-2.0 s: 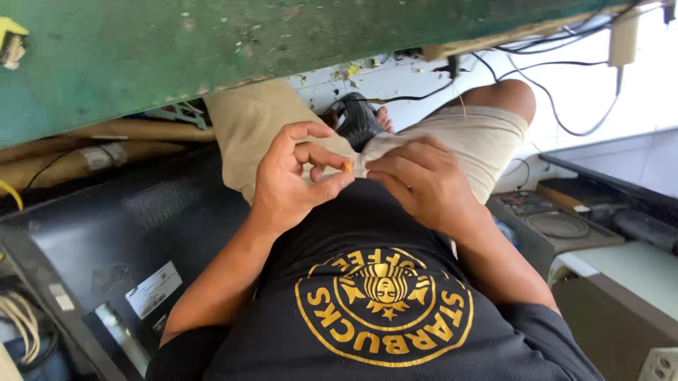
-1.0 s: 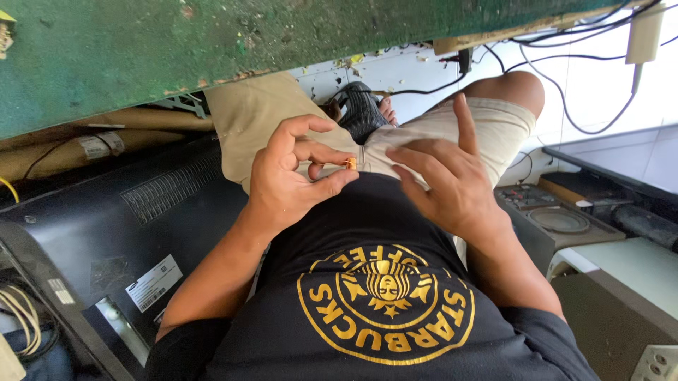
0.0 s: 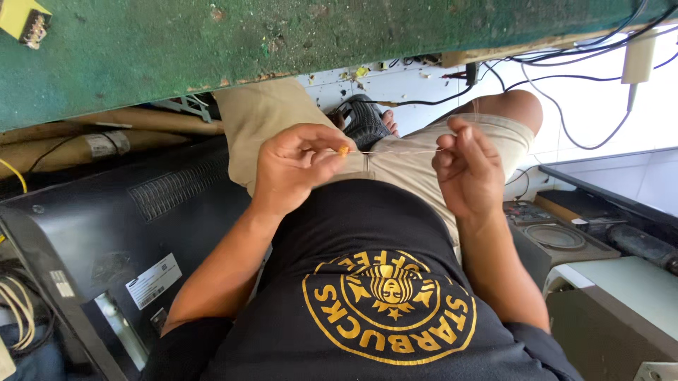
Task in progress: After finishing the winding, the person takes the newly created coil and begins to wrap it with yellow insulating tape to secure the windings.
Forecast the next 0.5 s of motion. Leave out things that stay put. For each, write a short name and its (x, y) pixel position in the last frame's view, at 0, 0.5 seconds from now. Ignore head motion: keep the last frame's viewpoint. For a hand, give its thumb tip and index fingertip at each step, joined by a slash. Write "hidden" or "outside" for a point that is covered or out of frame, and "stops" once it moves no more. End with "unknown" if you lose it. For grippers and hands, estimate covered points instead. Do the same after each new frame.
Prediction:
small yellow toroid coil: (343, 150) (362, 169)
left hand: (349, 161)/(342, 134) (368, 178)/(360, 151)
right hand: (470, 132)/(459, 120) (380, 181)/(380, 163)

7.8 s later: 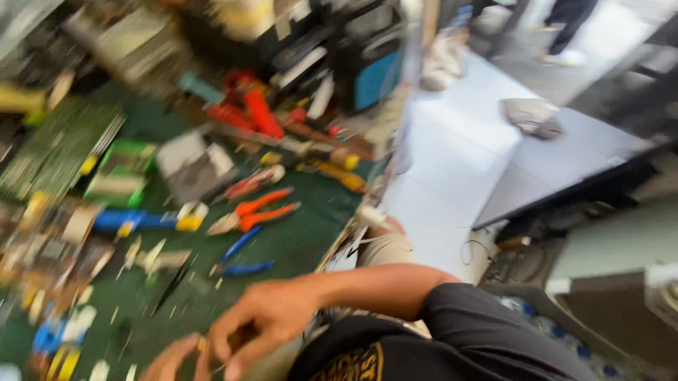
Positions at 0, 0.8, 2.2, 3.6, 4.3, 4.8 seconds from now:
small yellow toroid coil: (201, 343) (182, 336) (224, 340) (211, 354) (215, 351) (210, 332)
left hand: (201, 346)/(192, 338) (193, 331)/(173, 333) (237, 344)/(221, 333) (224, 360)/(209, 344) (225, 358)/(215, 345) (218, 348)/(207, 333)
right hand: (235, 374)/(234, 361) (250, 335)/(247, 328) (218, 337)/(213, 346) (231, 349)/(225, 348) (233, 353)/(216, 347) (221, 368)/(209, 367)

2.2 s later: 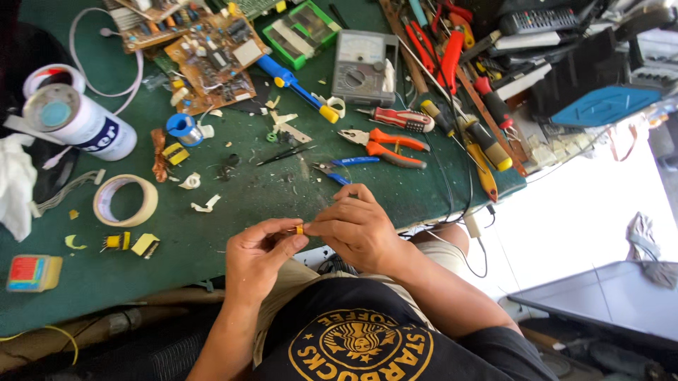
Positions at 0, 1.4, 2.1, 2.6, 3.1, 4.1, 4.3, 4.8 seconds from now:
small yellow toroid coil: (299, 230) (265, 230) (271, 230) (272, 213) (205, 228) (306, 223) stops
thin copper wire: hidden hidden hidden (297, 162) (324, 167) (376, 176) (370, 183) hidden
left hand: (307, 240)/(299, 223) (272, 242)/(267, 222) (275, 242)/(272, 227) (271, 230)/(269, 213) (218, 229)/(219, 241) (314, 231)/(305, 218) (315, 232)/(308, 219) (314, 236)/(311, 220)
right hand: (316, 227)/(307, 231) (322, 244)/(316, 239) (319, 247)/(309, 233) (305, 253)/(292, 244) (352, 194)/(347, 208) (317, 226)/(315, 225) (320, 224)/(314, 225) (314, 233)/(313, 231)

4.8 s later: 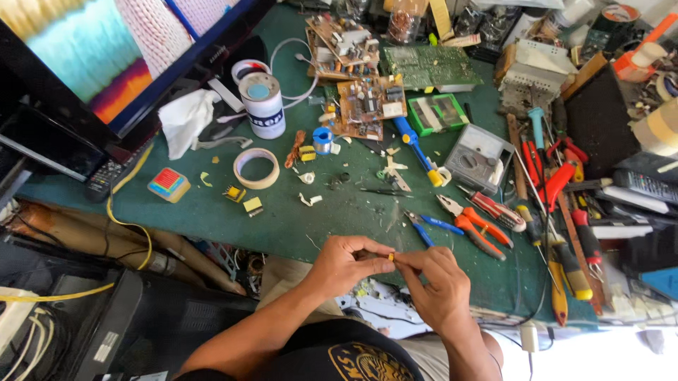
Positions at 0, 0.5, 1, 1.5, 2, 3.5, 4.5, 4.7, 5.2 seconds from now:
small yellow toroid coil: (391, 256) (390, 263) (393, 273) (389, 257) (357, 227) (390, 254) (397, 254) (392, 252) (383, 253)
thin copper wire: hidden hidden hidden hidden (440, 239) (381, 239) (411, 228) (405, 248) (403, 255)
left hand: (392, 266)/(394, 252) (392, 274)/(394, 260) (393, 281)/(393, 266) (390, 263)/(391, 254) (357, 233)/(362, 217) (386, 257)/(390, 245) (401, 262)/(397, 242) (395, 259)/(390, 249) (383, 258)/(381, 249)
right hand: (398, 262)/(399, 259) (406, 271)/(410, 267) (401, 273)/(407, 274) (390, 277)/(391, 276) (521, 245)/(515, 236) (396, 261)/(408, 253) (415, 249)/(406, 249) (417, 249)/(414, 249) (416, 257)/(415, 256)

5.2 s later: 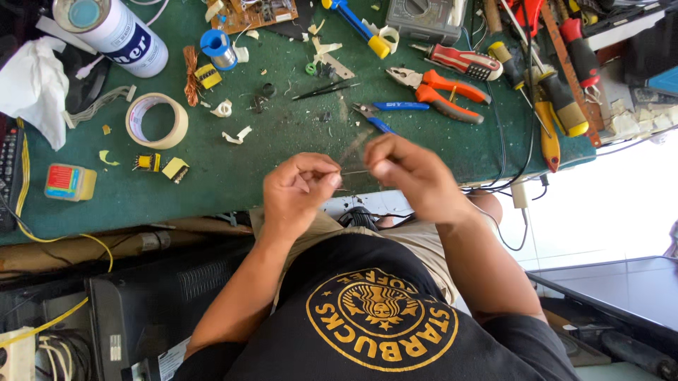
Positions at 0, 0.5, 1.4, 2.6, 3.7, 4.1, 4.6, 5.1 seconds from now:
small yellow toroid coil: (338, 173) (329, 164) (315, 148) (335, 153) (275, 130) (293, 132) (326, 153) (336, 155)
thin copper wire: (358, 169) (364, 108) (318, 61) (352, 78) (302, 99) (277, 58) (335, 85) (354, 77)
left hand: (340, 178)/(335, 169) (331, 164)/(325, 167) (313, 156)/(306, 153) (334, 162)/(326, 151) (272, 137)/(270, 123) (293, 137)/(288, 125) (326, 165)/(317, 147) (334, 166)/(323, 152)
right hand: (374, 166)/(372, 167) (446, 144)/(432, 112) (337, 169)/(336, 167) (359, 159)/(361, 162) (465, 125)/(459, 124) (442, 172)/(449, 169) (336, 167)/(332, 163) (345, 161)/(344, 156)

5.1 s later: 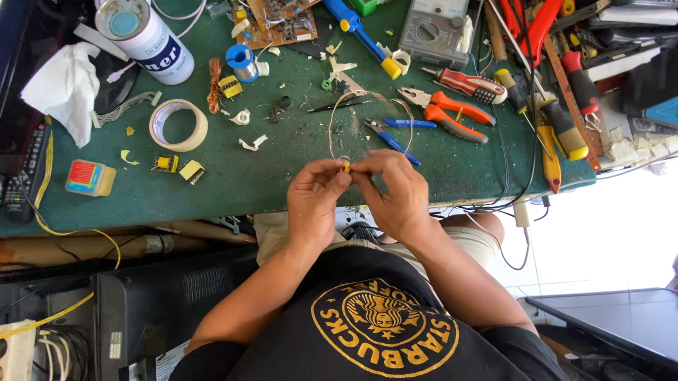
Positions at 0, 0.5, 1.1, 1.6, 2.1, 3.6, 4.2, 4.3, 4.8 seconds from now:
small yellow toroid coil: (346, 166) (350, 169) (298, 149) (309, 148) (337, 166) (344, 165) (342, 161) (344, 162) (296, 146)
thin copper wire: (369, 94) (369, 105) (337, 119) (352, 167) (364, 94) (353, 125) (366, 142) (369, 143) (334, 132)
left hand: (344, 176)/(334, 163) (348, 176)/(340, 166) (299, 156)/(294, 138) (311, 157)/(301, 141) (339, 175)/(327, 156) (349, 172)/(341, 164) (341, 171)/(335, 150) (343, 171)/(339, 150) (287, 151)/(294, 139)
right hand: (356, 171)/(355, 166) (358, 173)/(357, 169) (405, 183)/(392, 182) (478, 166)/(486, 147) (354, 176)/(352, 171) (356, 177)/(364, 158) (409, 200)/(395, 203) (394, 202)/(380, 197) (438, 188)/(428, 179)

